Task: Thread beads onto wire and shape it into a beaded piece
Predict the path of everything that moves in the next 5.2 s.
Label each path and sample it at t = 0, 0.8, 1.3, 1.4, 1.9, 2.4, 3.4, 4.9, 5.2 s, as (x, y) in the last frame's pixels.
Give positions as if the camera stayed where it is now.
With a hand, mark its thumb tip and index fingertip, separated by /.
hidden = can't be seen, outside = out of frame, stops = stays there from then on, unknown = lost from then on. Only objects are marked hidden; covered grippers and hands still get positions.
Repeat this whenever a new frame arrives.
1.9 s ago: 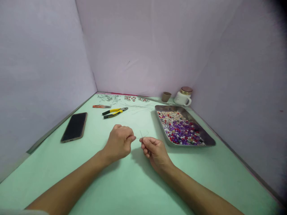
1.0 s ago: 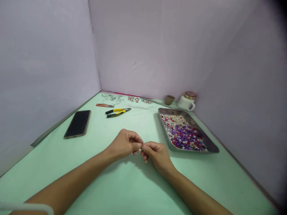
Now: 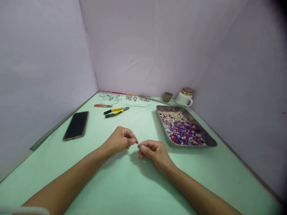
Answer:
thin wire piece with red and green beads: (138, 144) (139, 145) (140, 149) (139, 150) (138, 155) (139, 153) (139, 149) (139, 152) (138, 161)
left hand: (136, 141)/(136, 143) (137, 146)/(137, 149) (131, 132)/(134, 129) (134, 136)/(139, 133) (140, 147)/(137, 148) (142, 147)/(132, 147) (139, 137)/(129, 142) (136, 153)/(134, 153) (139, 160)/(136, 158)
right hand: (140, 146)/(139, 148) (141, 146)/(138, 150) (141, 150)/(142, 160) (140, 152)/(139, 160) (139, 159)/(139, 167) (140, 155)/(140, 166) (142, 151)/(142, 160) (140, 153)/(140, 162) (140, 171)/(139, 179)

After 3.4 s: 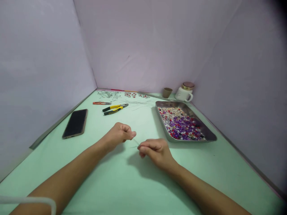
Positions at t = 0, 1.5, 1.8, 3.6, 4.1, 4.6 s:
thin wire piece with red and green beads: (138, 145) (137, 148) (137, 157) (140, 136) (141, 132) (151, 120)
left hand: (137, 134)/(128, 139) (135, 149)/(132, 150) (137, 155)/(134, 154) unknown
right hand: (140, 147)/(140, 156) (139, 149)/(139, 157) (138, 166)/(137, 174) (141, 138)/(138, 142) (142, 133)/(138, 137) (152, 118)/(146, 126)

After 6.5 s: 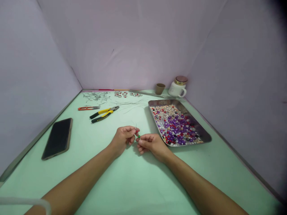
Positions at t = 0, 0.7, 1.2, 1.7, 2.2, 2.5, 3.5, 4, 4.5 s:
thin wire piece with red and green beads: (138, 136) (138, 141) (141, 145) (142, 145) (143, 143) (143, 145) (142, 136) (141, 136) (139, 136)
left hand: (137, 130)/(139, 132) (139, 143)/(138, 146) (141, 152)/(142, 149) (143, 150)/(141, 152) (142, 152)/(143, 151) (139, 153)/(139, 155) (135, 137)/(137, 135) (132, 135)/(134, 136) (131, 134)/(133, 136)
right hand: (138, 141)/(137, 143) (140, 141)/(139, 137) (142, 139)/(143, 142) (144, 140)/(145, 141) (148, 135)/(148, 138) (147, 137)/(148, 141) (148, 134)/(150, 136) stops

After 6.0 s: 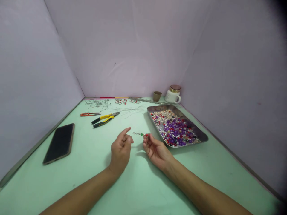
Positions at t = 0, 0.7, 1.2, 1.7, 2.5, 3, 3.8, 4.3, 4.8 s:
left hand: (133, 139)/(131, 129) (147, 158)/(148, 142) (141, 149)/(138, 132) (134, 140)/(130, 129) (137, 140)/(139, 146) (139, 142)/(141, 145) (140, 145)/(142, 145) stops
right hand: (149, 134)/(148, 135) (149, 135)/(149, 135) (149, 134)/(149, 135) (149, 135)/(149, 135) (147, 137)/(146, 133) (147, 135)/(146, 135) (145, 139)/(146, 135) (144, 141)/(145, 134) (143, 143)/(143, 135)

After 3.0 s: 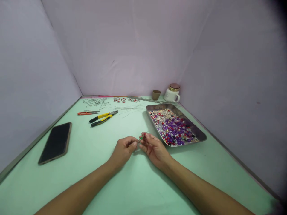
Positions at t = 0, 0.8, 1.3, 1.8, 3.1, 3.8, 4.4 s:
thin wire piece with red and green beads: (141, 138) (141, 139) (142, 138) (143, 137) (137, 145) (138, 146) (143, 138)
left hand: (137, 142)/(139, 145) (138, 144)/(140, 144) (139, 146)/(141, 144) (139, 146)/(141, 144) (135, 139)/(135, 143) (132, 135)/(133, 138) (99, 123)/(102, 119)
right hand: (146, 134)/(144, 134) (143, 138)/(144, 134) (142, 141)/(143, 134) (141, 142)/(142, 134) (138, 146)/(139, 151) (139, 144)/(139, 149) (142, 139)/(141, 143)

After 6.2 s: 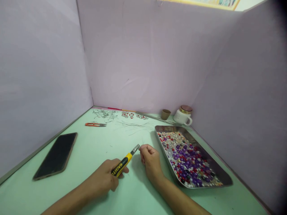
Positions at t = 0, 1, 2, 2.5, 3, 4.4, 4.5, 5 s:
yellow and black pliers: (126, 161) (124, 161) (124, 161) (123, 159) (123, 168) (124, 161) (124, 160) (119, 171)
left hand: (113, 184)/(126, 174) (109, 182)/(121, 174) (110, 186)/(118, 178) (107, 178)/(118, 171) (110, 190)/(118, 175) (110, 182)/(120, 175) (110, 181)/(120, 172) (114, 191)/(118, 177)

